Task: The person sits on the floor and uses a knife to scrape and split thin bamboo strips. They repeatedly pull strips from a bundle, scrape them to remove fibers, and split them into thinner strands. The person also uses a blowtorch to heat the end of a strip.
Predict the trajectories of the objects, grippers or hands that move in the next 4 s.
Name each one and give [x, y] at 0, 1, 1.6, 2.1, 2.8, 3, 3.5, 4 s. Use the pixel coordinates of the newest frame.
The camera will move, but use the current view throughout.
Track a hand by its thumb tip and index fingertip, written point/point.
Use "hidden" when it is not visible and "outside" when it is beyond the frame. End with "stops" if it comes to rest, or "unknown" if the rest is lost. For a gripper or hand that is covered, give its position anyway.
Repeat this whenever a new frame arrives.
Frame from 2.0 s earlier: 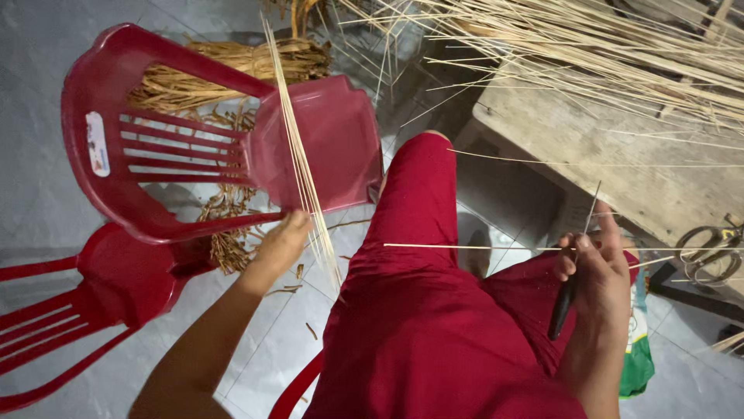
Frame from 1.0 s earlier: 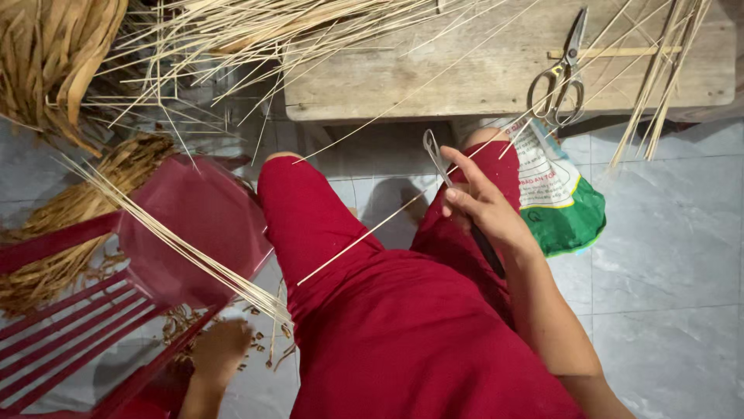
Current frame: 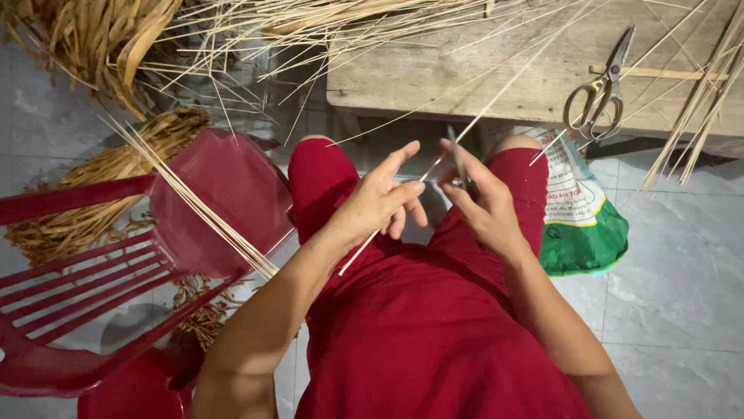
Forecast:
black-handled knife: [464, 180] [473, 159] [417, 197] [418, 197] [416, 198] [410, 206] [415, 198] [413, 199]
thin bamboo strip: [467, 130] [488, 110] [483, 118] stops
left hand: [420, 184]/[417, 146] [404, 141]/[392, 99] [395, 142]/[404, 112] [395, 147]/[399, 126] [394, 156]/[395, 147] [398, 157]/[401, 121] [400, 157]/[400, 131] [400, 158]/[398, 133]
right hand: [447, 187]/[447, 147] [467, 137]/[448, 106] [408, 203]/[412, 126] [412, 201]/[411, 138] [406, 202]/[405, 148] [404, 215]/[403, 140] [407, 203]/[412, 138] [405, 203]/[408, 140]

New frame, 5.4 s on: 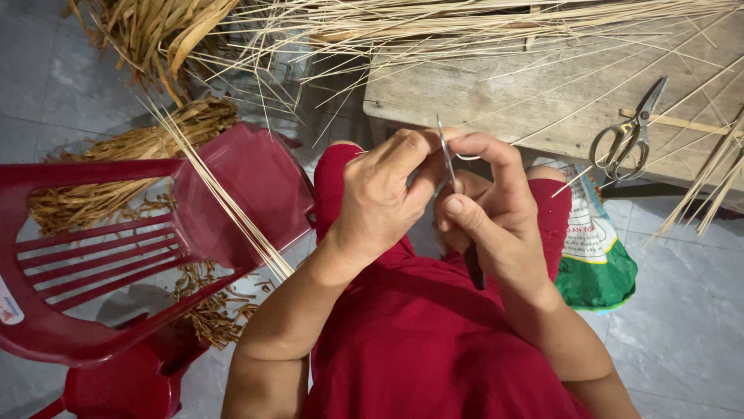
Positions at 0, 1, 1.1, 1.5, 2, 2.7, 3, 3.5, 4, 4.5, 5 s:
black-handled knife: [458, 198] [450, 194] [450, 193] [458, 193] [464, 191] [466, 191] [453, 189] [526, 171] [487, 177] [535, 169] [470, 177]
thin bamboo strip: [535, 132] [514, 107] [514, 105] [531, 128] [523, 113] [520, 112] [520, 116] [507, 130] [476, 135] [500, 146] [454, 144]
left hand: [439, 157]/[445, 133] [434, 153]/[437, 130] [435, 152]/[433, 131] [440, 156]/[440, 146] [437, 152]/[446, 137] [448, 155]/[450, 139] [434, 163]/[426, 143] [349, 200]/[343, 199] [371, 196]/[376, 151] [370, 223]/[386, 222] [416, 191]/[429, 172]
right hand: [451, 201]/[463, 146] [442, 195]/[452, 144] [444, 190]/[451, 141] [453, 191]/[455, 139] [464, 186]/[461, 139] [463, 182]/[461, 140] [442, 192]/[450, 147] [518, 145]/[537, 113] [470, 164]/[489, 121] [524, 143]/[539, 108] [453, 169]/[465, 131]

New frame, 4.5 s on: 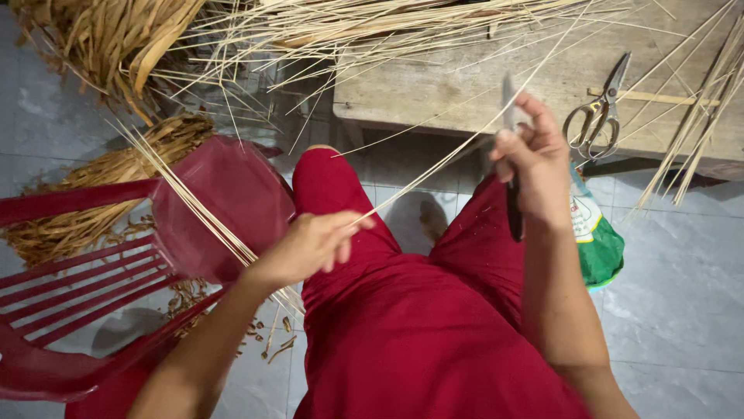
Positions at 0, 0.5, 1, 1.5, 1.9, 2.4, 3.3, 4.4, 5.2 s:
black-handled knife: [511, 157] [448, 171] [500, 147] [462, 164] [503, 144] [554, 129] [500, 160] [462, 173] [476, 192]
thin bamboo strip: [474, 137] [428, 139] [454, 142] [433, 142] [449, 145] [450, 152] [461, 139] [420, 124] [356, 74]
left hand: [352, 225]/[369, 222] [394, 190]/[407, 169] [352, 230]/[370, 228] [419, 171]/[435, 162] [387, 208]/[405, 204] [350, 233]/[367, 229] [443, 152]/[458, 164] [423, 130]/[441, 127] [360, 71]/[380, 54]
right hand: [499, 132]/[511, 95] [430, 164]/[439, 125] [488, 126]/[498, 92] [444, 149]/[455, 111] [489, 123]/[501, 88] [548, 97]/[564, 66] [486, 138]/[471, 126] [439, 155]/[433, 129] [452, 170]/[450, 166]

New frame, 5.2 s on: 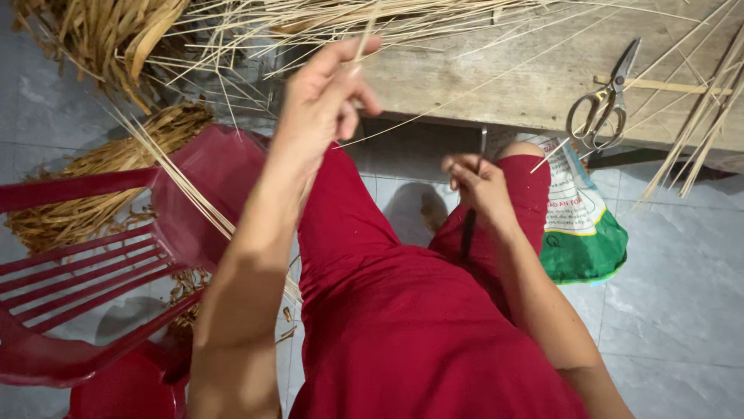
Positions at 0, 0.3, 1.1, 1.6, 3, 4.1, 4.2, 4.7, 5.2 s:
black-handled knife: [475, 190] [476, 173] [456, 179] [436, 191] [511, 70] [514, 56] stops
thin bamboo strip: [353, 70] [382, 158] [168, 231] [211, 244] hidden hidden hidden hidden hidden
left hand: [357, 67]/[378, 50] [371, 166]/[386, 164] [195, 250]/[197, 235] [245, 277]/[242, 274] [273, 270]/[234, 262] [368, 167]/[327, 130] [367, 163]/[324, 125] [355, 159]/[311, 121] [358, 162]/[317, 124]
right hand: [452, 167]/[450, 163] [459, 153]/[447, 137] [437, 158]/[424, 147] [417, 171]/[406, 164] [477, 63]/[488, 27] [437, 121]/[440, 114] [432, 117]/[436, 111] [412, 95]/[419, 90] [407, 91]/[418, 86]

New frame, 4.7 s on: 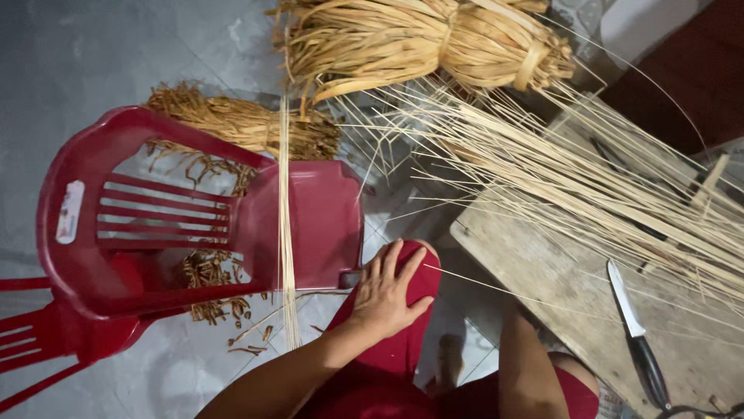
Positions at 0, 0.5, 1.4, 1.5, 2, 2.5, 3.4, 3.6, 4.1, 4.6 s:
blue blowtorch with gas canister: hidden hidden [473, 331] [478, 346] [538, 406] [514, 382] [467, 369] [467, 367] outside outside
left hand: [429, 300]/[420, 245] [429, 305]/[422, 250] [440, 275]/[443, 258] [443, 269]/[444, 260] outside/[506, 362] outside/[506, 350] [457, 414]/[451, 339] [457, 418]/[456, 338] outside/[485, 386] outside/[485, 390]
right hand: [509, 253]/[518, 253] [508, 247]/[519, 249] [476, 342]/[484, 327] [480, 360]/[492, 341] [538, 412]/[577, 393] outside outside outside outside/[494, 370] outside/[482, 371]

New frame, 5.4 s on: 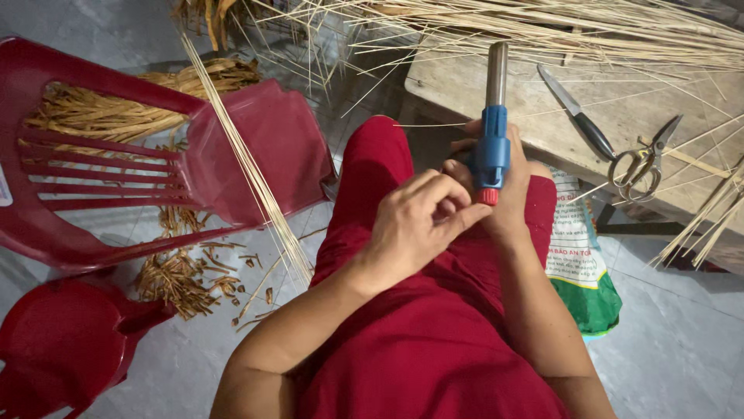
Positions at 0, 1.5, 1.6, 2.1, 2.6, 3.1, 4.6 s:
blue blowtorch with gas canister: [488, 157] [485, 156] [485, 156] [482, 156] [496, 153] [474, 139] [504, 172]
left hand: [488, 211]/[461, 201] [496, 201]/[465, 203] [497, 198]/[466, 199] [493, 196]/[464, 202] [491, 205]/[460, 187] [469, 190]/[447, 110] [490, 220]/[464, 120]
right hand: [447, 162]/[471, 131] [443, 155]/[471, 124] [445, 155]/[472, 125] [446, 156]/[473, 123] [461, 154]/[482, 123] [460, 187]/[499, 124] [469, 182]/[494, 138]

